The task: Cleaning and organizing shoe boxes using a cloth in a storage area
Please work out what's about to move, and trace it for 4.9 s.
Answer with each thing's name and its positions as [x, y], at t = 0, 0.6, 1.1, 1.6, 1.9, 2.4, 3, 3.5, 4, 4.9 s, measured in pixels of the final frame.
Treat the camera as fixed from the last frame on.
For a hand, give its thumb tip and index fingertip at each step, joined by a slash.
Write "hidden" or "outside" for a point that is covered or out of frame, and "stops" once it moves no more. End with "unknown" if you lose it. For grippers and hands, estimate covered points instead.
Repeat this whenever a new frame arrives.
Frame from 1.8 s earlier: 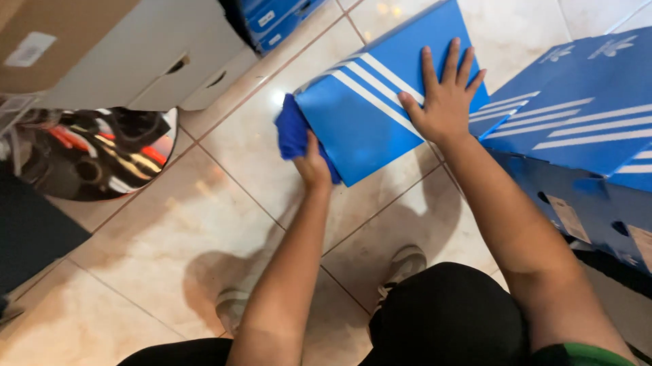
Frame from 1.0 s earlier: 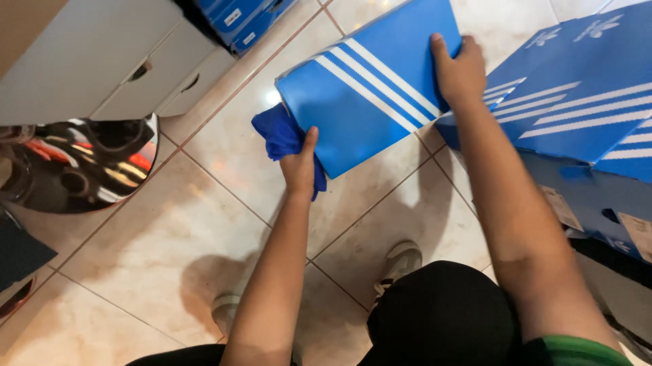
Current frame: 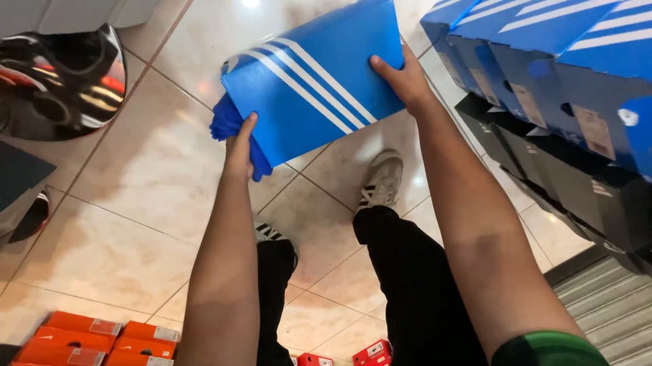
blue cleaning cloth: [232, 128] [193, 333] outside outside outside outside outside outside outside outside
blue Adidas shoe box: [314, 86] [347, 275] outside outside outside outside outside outside outside outside
left hand: [251, 121]/[247, 117] [250, 334]/[228, 290] outside outside outside outside outside outside outside outside
right hand: [370, 63]/[389, 45] [462, 310]/[475, 262] outside outside outside outside outside outside outside outside

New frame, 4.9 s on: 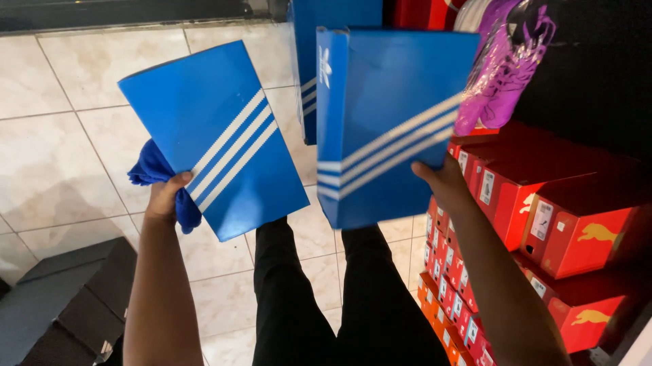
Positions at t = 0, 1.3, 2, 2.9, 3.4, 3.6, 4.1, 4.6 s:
blue cleaning cloth: [161, 175] [279, 136] [294, 134] [284, 166] [313, 169] [306, 177] [326, 341] outside
blue Adidas shoe box: [217, 140] [320, 76] hidden hidden hidden hidden hidden hidden
blue Adidas shoe box: [392, 127] [418, 114] [363, 96] [359, 90] [364, 82] [364, 78] [355, 73] [355, 73]
left hand: [199, 172]/[183, 155] [299, 123]/[279, 114] [317, 117]/[295, 113] [296, 155]/[285, 146] [290, 148]/[301, 164] [283, 161]/[291, 175] [332, 338]/[309, 301] outside
right hand: [409, 168]/[419, 158] [434, 155]/[443, 139] [433, 90]/[421, 90] [419, 147]/[401, 141] [417, 152]/[395, 140] [416, 150]/[394, 139] [397, 286]/[400, 254] outside

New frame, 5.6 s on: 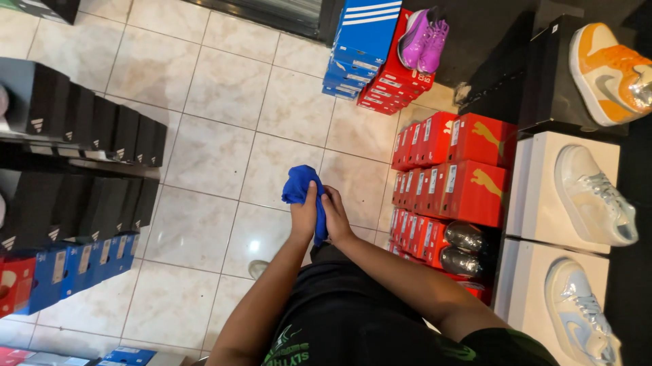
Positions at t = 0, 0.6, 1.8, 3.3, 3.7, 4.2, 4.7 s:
blue cleaning cloth: [306, 193] [204, 247] [148, 286] outside outside [28, 247] outside
red Nike shoe box: hidden outside outside outside outside [11, 258] outside
left hand: [315, 183]/[311, 185] [210, 233]/[210, 230] [141, 274]/[144, 272] outside outside outside outside
right hand: [322, 192]/[320, 184] [213, 244]/[214, 231] [150, 264]/[146, 253] outside outside outside/[11, 233] outside

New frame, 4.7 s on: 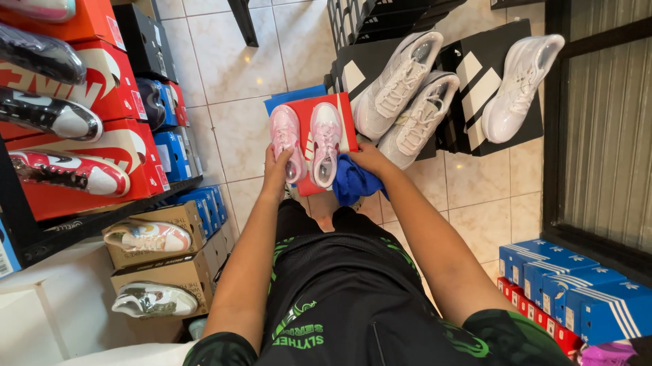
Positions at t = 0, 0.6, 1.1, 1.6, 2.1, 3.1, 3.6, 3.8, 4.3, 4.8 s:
blue cleaning cloth: [354, 181] [353, 183] [366, 191] [381, 197] [401, 200] [430, 308] outside outside outside [609, 365]
red Nike shoe box: [321, 142] [320, 144] [330, 147] [336, 150] [359, 149] [434, 242] [574, 349] [588, 352] outside outside
pink sneaker with pink swoosh: [287, 142] [285, 139] [285, 138] [272, 130] [307, 130] [297, 136] [297, 136] hidden hidden hidden
pink and white sneaker with dark swoosh: [325, 144] [322, 143] [336, 148] [349, 153] [373, 151] [439, 250] [574, 354] [579, 349] outside outside
left hand: [295, 144]/[277, 137] [293, 145]/[278, 136] [280, 142]/[280, 136] [283, 135]/[262, 127] [318, 144]/[289, 127] [429, 224]/[424, 189] [593, 334]/[585, 306] outside outside outside
right hand: [341, 153]/[349, 152] [332, 156]/[337, 148] [351, 163]/[353, 154] [363, 168]/[365, 157] [385, 167]/[385, 156] [449, 283]/[441, 257] outside/[535, 344] outside/[556, 356] outside [637, 360]/[611, 346]

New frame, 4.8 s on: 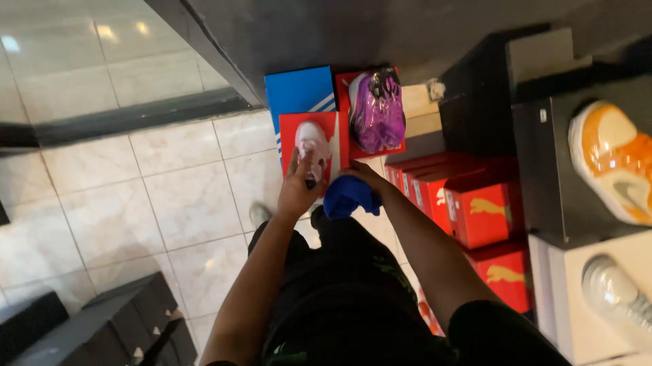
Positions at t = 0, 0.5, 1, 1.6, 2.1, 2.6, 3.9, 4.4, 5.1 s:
blue cleaning cloth: [350, 197] [353, 161] [300, 102] [302, 98] [299, 90] [275, 115] [280, 149] [322, 145] [381, 114]
red Nike shoe box: [314, 153] [316, 126] [282, 101] [282, 104] [282, 103] [290, 100] stops
pink and white sneaker with dark swoosh: [312, 150] [299, 124] [263, 161] [276, 127] [294, 144] [293, 150] [255, 124] [266, 140] [361, 139]
left hand: [322, 184]/[311, 150] [313, 151]/[293, 123] [278, 188]/[256, 161] [283, 162]/[281, 131] [298, 167]/[300, 143] [297, 162]/[303, 149] [260, 185]/[242, 151] [283, 189]/[234, 120] [363, 183]/[322, 122]
right hand: [336, 173]/[340, 164] [360, 131]/[364, 129] [297, 110]/[291, 91] [303, 97]/[305, 78] [277, 111]/[269, 95] [260, 127]/[254, 127] [259, 180]/[239, 163] [328, 144]/[341, 103] [386, 91]/[363, 97]

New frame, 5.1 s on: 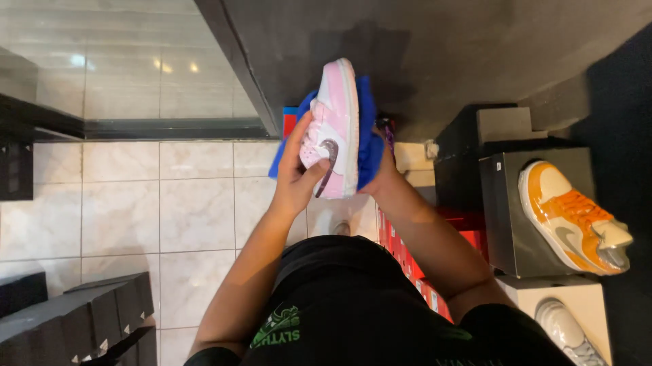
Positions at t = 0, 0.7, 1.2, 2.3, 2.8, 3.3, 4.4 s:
blue cleaning cloth: [362, 137] [257, 131] [312, 171] [329, 218] [325, 181] [325, 170] [338, 181]
red Nike shoe box: [290, 126] [290, 126] [290, 126] [290, 126] [290, 126] [290, 126] [310, 144]
pink and white sneaker with dark swoosh: [332, 130] [250, 147] [280, 148] [305, 154] [292, 146] [307, 143] [311, 142]
left hand: [330, 160]/[309, 115] [231, 155]/[251, 141] [241, 149]/[257, 127] [293, 148]/[279, 128] [275, 131]/[271, 127] [299, 160]/[286, 154] [305, 157]/[294, 151]
right hand: [366, 120]/[350, 123] [265, 163]/[259, 129] [322, 163]/[316, 129] [312, 207]/[321, 162] [308, 172]/[311, 145] [322, 158]/[321, 145] [333, 160]/[340, 154]

